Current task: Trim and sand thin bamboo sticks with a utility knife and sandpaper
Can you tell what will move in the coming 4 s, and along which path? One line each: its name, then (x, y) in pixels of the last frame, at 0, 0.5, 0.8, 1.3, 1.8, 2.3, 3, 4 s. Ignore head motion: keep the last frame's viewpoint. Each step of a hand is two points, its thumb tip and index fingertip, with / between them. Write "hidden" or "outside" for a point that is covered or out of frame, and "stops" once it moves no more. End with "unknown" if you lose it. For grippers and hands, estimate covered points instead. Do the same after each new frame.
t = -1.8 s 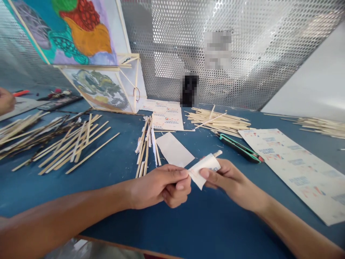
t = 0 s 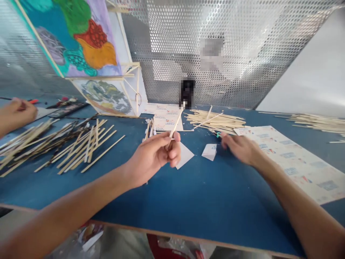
thin bamboo stick: (174, 129) (202, 163) (207, 171) (221, 176) (202, 171) (205, 179) (212, 190) (197, 196)
green and black utility knife: (220, 135) (229, 137) (253, 160) (231, 158) (234, 143) (220, 156) (230, 166) (227, 132)
left hand: (173, 140)/(181, 142) (203, 175)/(205, 187) (214, 182)/(211, 198) (224, 178)/(224, 197) (206, 180)/(207, 197) (208, 184)/(212, 208) (214, 199)/(217, 231) (201, 209)/(213, 218)
right hand: (219, 137)/(224, 148) (228, 142)/(234, 140) (244, 163)/(246, 149) (229, 157)/(230, 161) (226, 140)/(233, 146) (217, 152)/(219, 154) (220, 157)/(230, 170) (222, 131)/(220, 131)

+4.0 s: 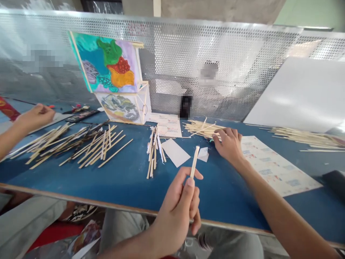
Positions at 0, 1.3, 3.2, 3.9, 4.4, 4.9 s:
thin bamboo stick: (193, 170) (192, 153) (183, 169) (182, 170) (181, 160) (181, 165)
green and black utility knife: (218, 138) (224, 148) stops
left hand: (195, 175)/(202, 182) (184, 160)/(189, 159) unknown
right hand: (213, 136)/(212, 137) (206, 151)/(204, 157) (192, 170)/(196, 176) (195, 174)/(199, 180) (199, 161)/(202, 171) (197, 168)/(195, 172)

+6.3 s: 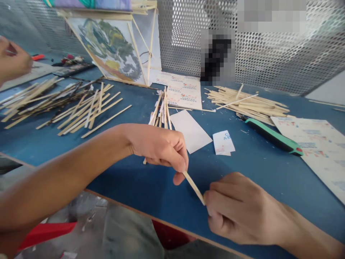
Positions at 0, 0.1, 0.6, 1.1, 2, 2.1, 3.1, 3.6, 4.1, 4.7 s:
thin bamboo stick: (189, 178) (190, 178) (205, 150) (194, 100) (197, 145) (198, 147) (224, 153) (213, 137) (210, 133) (202, 140)
left hand: (190, 174)/(175, 189) (191, 172)/(175, 187) (193, 135)/(187, 158) (196, 102)/(200, 105) (225, 145)/(231, 145) (224, 146)/(231, 150) (208, 147)/(222, 142) (222, 138)/(220, 148) (212, 135)/(214, 154) (211, 140)/(203, 160)
right hand: (213, 200)/(217, 216) (214, 199)/(219, 217) (225, 164)/(234, 187) (194, 250)/outside (236, 146)/(229, 152) (236, 153)/(230, 164) (254, 164)/(269, 195) (206, 242)/(237, 252) (232, 127)/(242, 120) (240, 144)/(238, 138)

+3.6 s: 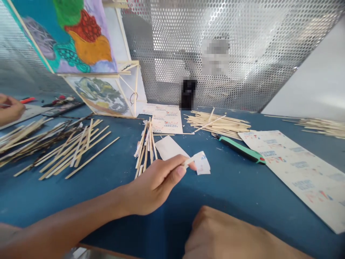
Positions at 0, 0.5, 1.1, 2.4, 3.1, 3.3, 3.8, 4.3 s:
thin bamboo stick: (184, 165) (184, 161) (180, 167) (185, 166) (186, 166) (188, 166) (190, 160) (192, 164)
small folded sandpaper piece: (202, 163) (202, 163) (198, 161) (202, 159) (200, 165) (202, 165) (211, 149) (212, 150)
left hand: (187, 167)/(193, 173) (185, 162)/(190, 178) (185, 167)/(183, 185) (185, 167)/(182, 187) (189, 166)/(183, 183) (189, 167)/(184, 184) (188, 167)/(185, 185) (190, 169)/(186, 187)
right hand: outside (207, 149)/(214, 142) (208, 166)/(205, 162) (201, 159)/(205, 171) (198, 156)/(210, 176) (201, 156)/(213, 176) (205, 151)/(212, 171) (209, 150)/(214, 170)

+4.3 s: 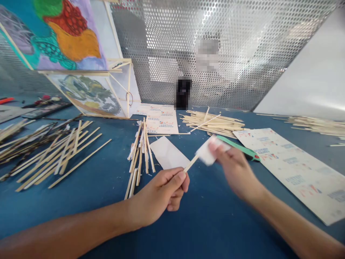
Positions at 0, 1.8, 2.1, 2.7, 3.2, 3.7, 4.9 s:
thin bamboo stick: (189, 165) (190, 168) (190, 170) (190, 166) (190, 169) (191, 171) (182, 170)
small folded sandpaper piece: (210, 150) (212, 154) (207, 160) (211, 150) (212, 154) (207, 164) (217, 167)
left hand: (188, 171)/(184, 191) (190, 174)/(183, 194) (189, 173)/(184, 194) (189, 172)/(183, 194) (185, 171)/(175, 192) (186, 173)/(175, 193) (175, 170)/(157, 192)
right hand: (207, 150)/(212, 171) (205, 153)/(215, 175) (207, 152)/(216, 171) (208, 150)/(218, 170) (215, 149)/(216, 165) (203, 163)/(212, 183) (218, 162)/(207, 180)

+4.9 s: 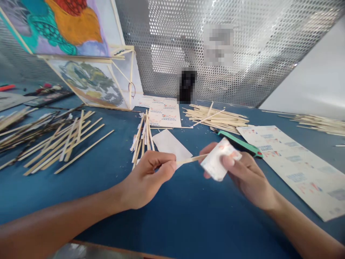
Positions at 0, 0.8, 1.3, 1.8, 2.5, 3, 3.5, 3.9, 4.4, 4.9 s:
thin bamboo stick: (184, 161) (176, 167) (172, 158) (194, 170) (190, 166) (192, 161) (189, 165) (190, 156) (188, 164) (190, 160)
small folded sandpaper piece: (220, 160) (196, 180) (214, 159) (225, 153) (206, 158) (218, 143) (207, 155) (213, 142) (203, 154) (208, 147)
left hand: (178, 161)/(159, 181) (181, 166)/(176, 176) (178, 150)/(180, 168) (194, 172)/(189, 200) (191, 165)/(186, 188) (190, 164)/(184, 186) (188, 163)/(184, 182) stops
right hand: (222, 155)/(209, 172) (194, 182)/(193, 202) (213, 161)/(205, 182) (229, 149)/(225, 176) (203, 156)/(214, 177) (214, 147)/(219, 170) (209, 149)/(215, 170) (207, 147)/(215, 167) stops

